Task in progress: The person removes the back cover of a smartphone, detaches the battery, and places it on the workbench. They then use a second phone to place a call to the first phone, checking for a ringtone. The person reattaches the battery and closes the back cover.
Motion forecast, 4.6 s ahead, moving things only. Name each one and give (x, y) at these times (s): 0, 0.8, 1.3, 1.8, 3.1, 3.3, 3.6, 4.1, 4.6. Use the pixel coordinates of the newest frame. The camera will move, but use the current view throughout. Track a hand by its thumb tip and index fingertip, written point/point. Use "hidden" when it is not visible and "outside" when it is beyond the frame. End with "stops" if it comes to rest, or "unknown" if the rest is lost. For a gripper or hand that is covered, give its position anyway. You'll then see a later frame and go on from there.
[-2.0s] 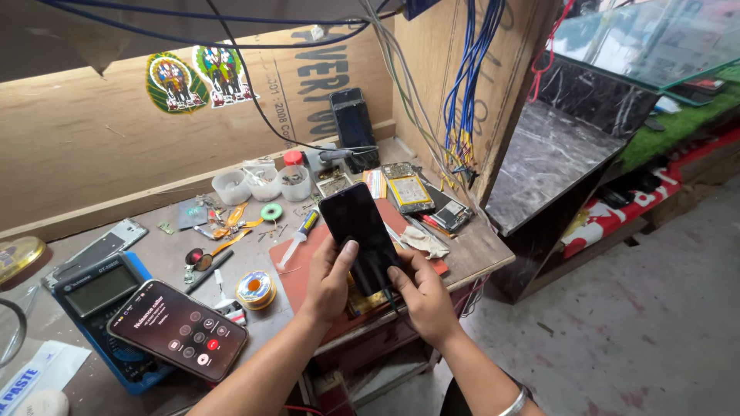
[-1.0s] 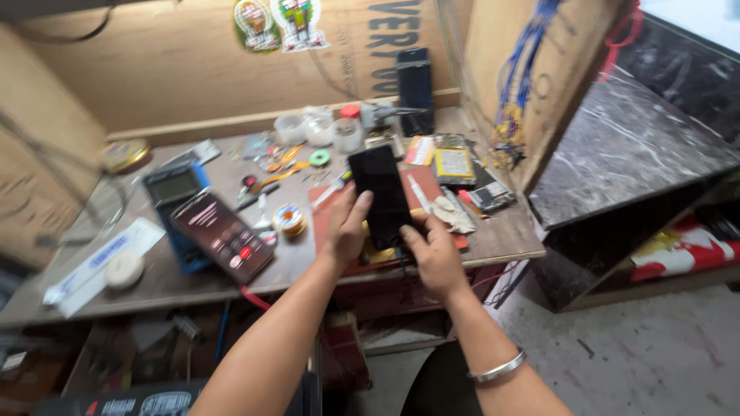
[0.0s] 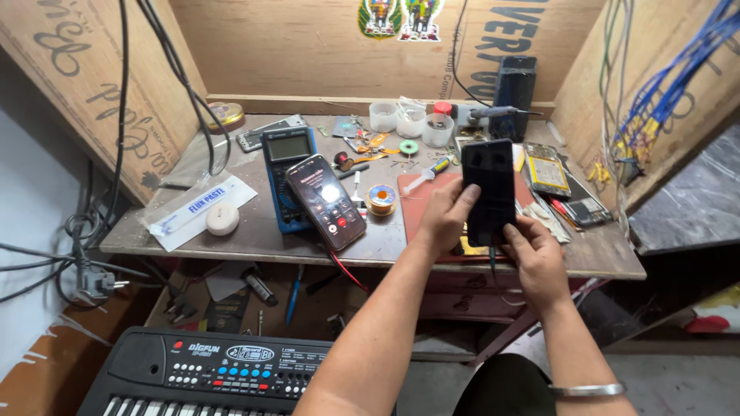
black smartphone: (489, 193) (493, 193) (493, 191) (493, 192) (487, 177) (492, 181) (495, 179) (504, 177) (503, 178)
left hand: (477, 187)/(484, 184) (482, 185)/(495, 183) (482, 184)/(494, 183) (482, 182)/(493, 185) (472, 172)/(486, 164) (479, 175)/(493, 172) (480, 174)/(491, 183) (484, 193)/(500, 180) (482, 196)/(498, 184)
right hand: (510, 228)/(505, 218) (512, 227)/(508, 223) (511, 225)/(507, 220) (511, 226)/(506, 219) (510, 227)/(501, 233) (514, 225)/(503, 233) (523, 218)/(514, 233) (533, 213)/(514, 220) (533, 214)/(514, 221)

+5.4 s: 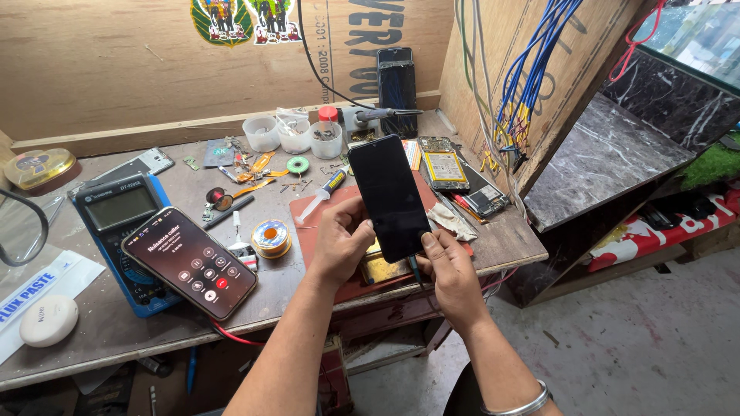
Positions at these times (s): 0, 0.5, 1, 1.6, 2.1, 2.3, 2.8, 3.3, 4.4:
black smartphone: (390, 198) (397, 207) (400, 207) (399, 209) (400, 210) (398, 209) (393, 201) (408, 213) (409, 223)
left hand: (371, 224)/(385, 212) (375, 227)/(392, 215) (375, 228)/(394, 214) (374, 229)/(392, 213) (373, 230)/(393, 213) (373, 228)/(393, 212) (375, 225)/(386, 207) (393, 237)/(399, 211) (407, 260)/(407, 213)
right hand: (429, 235)/(413, 240) (442, 233)/(424, 225) (441, 233)/(424, 226) (438, 235)/(421, 231) (436, 237)/(424, 228) (433, 235)/(429, 221) (396, 250)/(418, 213) (388, 263)/(414, 218) (401, 282)/(423, 230)

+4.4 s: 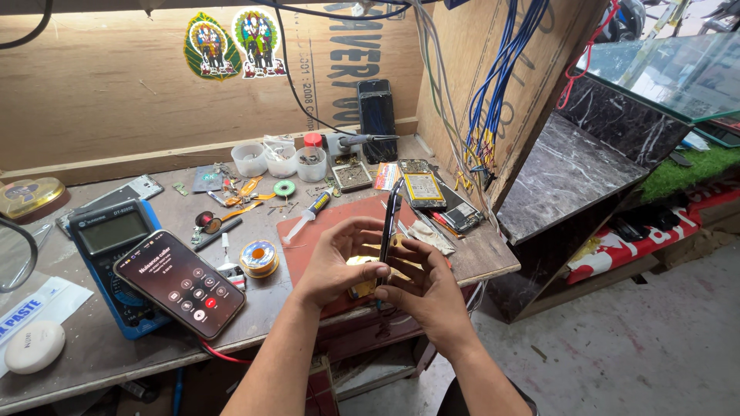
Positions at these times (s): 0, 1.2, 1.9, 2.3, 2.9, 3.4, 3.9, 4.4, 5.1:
black smartphone: (387, 237) (394, 242) (390, 241) (384, 237) (384, 245) (385, 246) (370, 236) stops
phone screen panel with green backing: (394, 228) (400, 233) (417, 240) (418, 241) (425, 266) (430, 269) (443, 277) (422, 248) (393, 229)
left hand: (386, 270)/(385, 228) (390, 280)/(391, 233) (387, 276)/(387, 230) (381, 280)/(380, 227) (375, 292)/(380, 232) (376, 294)/(380, 231) (372, 283)/(364, 210) (362, 276)/(362, 201) (367, 275)/(370, 208)
right hand: (382, 292)/(401, 244) (382, 296)/(399, 240) (387, 294)/(407, 242) (386, 295)/(411, 239) (384, 307)/(415, 255) (391, 308)/(417, 257) (395, 305)/(422, 256) (388, 293)/(427, 241) (382, 279)/(413, 239)

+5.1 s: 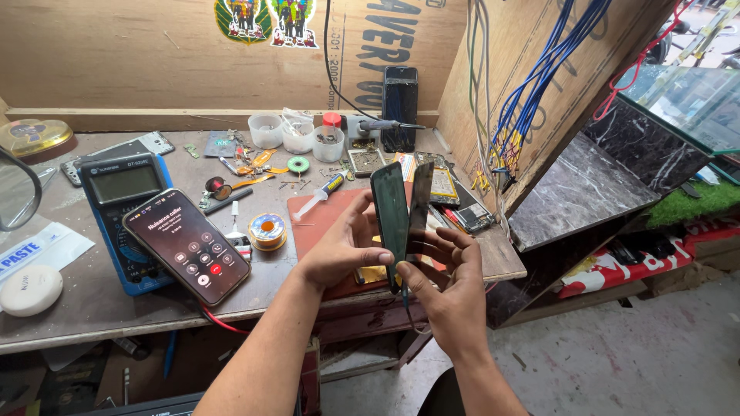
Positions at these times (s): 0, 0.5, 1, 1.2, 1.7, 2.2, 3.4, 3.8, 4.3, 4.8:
black smartphone: (391, 223) (389, 223) (395, 225) (398, 226) (392, 236) (397, 232) (398, 239) (398, 236) (398, 234) (396, 244)
phone screen panel with green backing: (419, 217) (407, 220) (405, 221) (406, 223) (402, 227) (399, 227) (405, 231) (405, 229) (404, 229) (403, 239)
left hand: (388, 260)/(395, 194) (389, 262)/(397, 190) (389, 264)/(396, 188) (390, 265)/(399, 193) (392, 261)/(398, 197) (400, 263)/(394, 199) (404, 267)/(395, 204) (403, 268)/(397, 205) (402, 270)/(398, 207) (400, 274)/(399, 210)
right hand: (402, 267)/(436, 230) (393, 272)/(425, 238) (391, 276)/(419, 241) (388, 278)/(420, 242) (423, 244)/(449, 207) (400, 198)/(409, 195) (426, 270)/(427, 277) (420, 220)/(409, 206) (415, 204)/(411, 197) (410, 215)/(408, 203)

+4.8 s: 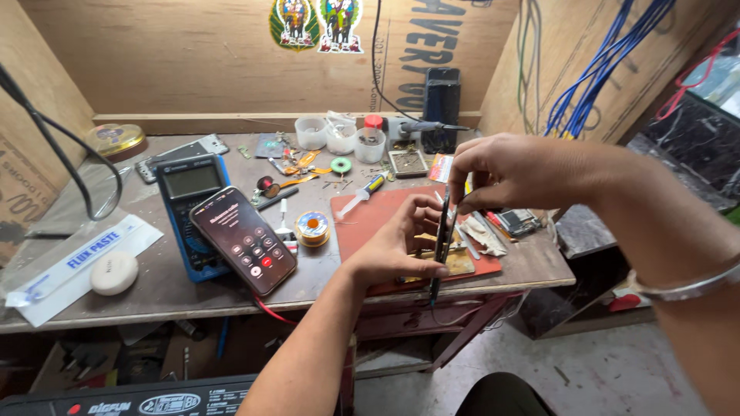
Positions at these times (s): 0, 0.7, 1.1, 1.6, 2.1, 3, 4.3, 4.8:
black smartphone: (441, 244) (441, 246) (441, 244) (441, 236) (423, 216) (407, 200) (403, 199) (412, 204)
smartphone with lit call screen: (243, 242) (243, 242) (243, 242) (243, 242) (243, 242) (243, 242) (238, 237) (163, 341)
phone screen panel with green backing: (447, 239) (450, 240) (450, 238) (449, 229) (425, 216) hidden hidden hidden
left hand: (443, 273)/(443, 210) (443, 278)/(447, 213) (444, 276)/(446, 211) (441, 269)/(441, 208) (421, 238)/(426, 183) (412, 209)/(398, 178) (405, 208)/(394, 179) (416, 218)/(399, 183)
right hand: (457, 215)/(454, 203) (456, 223)/(468, 217) (455, 220)/(470, 211) (484, 231)/(499, 235) (502, 307)/(506, 304) (218, 282)/(252, 182) (226, 273)/(236, 195) (184, 381)/(152, 283)

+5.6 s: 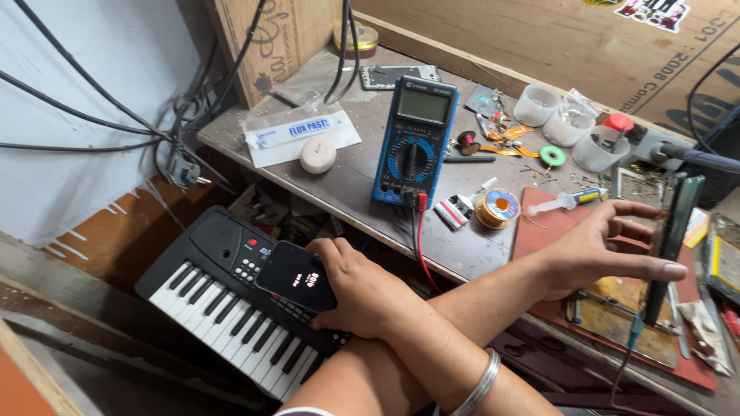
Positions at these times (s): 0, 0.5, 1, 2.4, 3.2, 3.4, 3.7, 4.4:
black smartphone: (671, 250) (671, 267) (706, 245) (687, 233) (700, 236) outside outside (714, 232)
smartphone with lit call screen: (303, 278) (330, 271) stops
left hand: (681, 276)/(658, 219) (680, 282)/(671, 219) (675, 241)/(722, 232) (675, 228)/(694, 230) (686, 250)/(698, 208) (688, 253)/(709, 229) (687, 253)/(708, 232) (718, 271)/(726, 235)
right hand: (318, 328)/(310, 248) (400, 306)/(415, 275) outside (737, 298)/(723, 295) (695, 289)/(712, 267) (726, 300)/outside (715, 308)/(739, 289) (664, 299)/(702, 275)

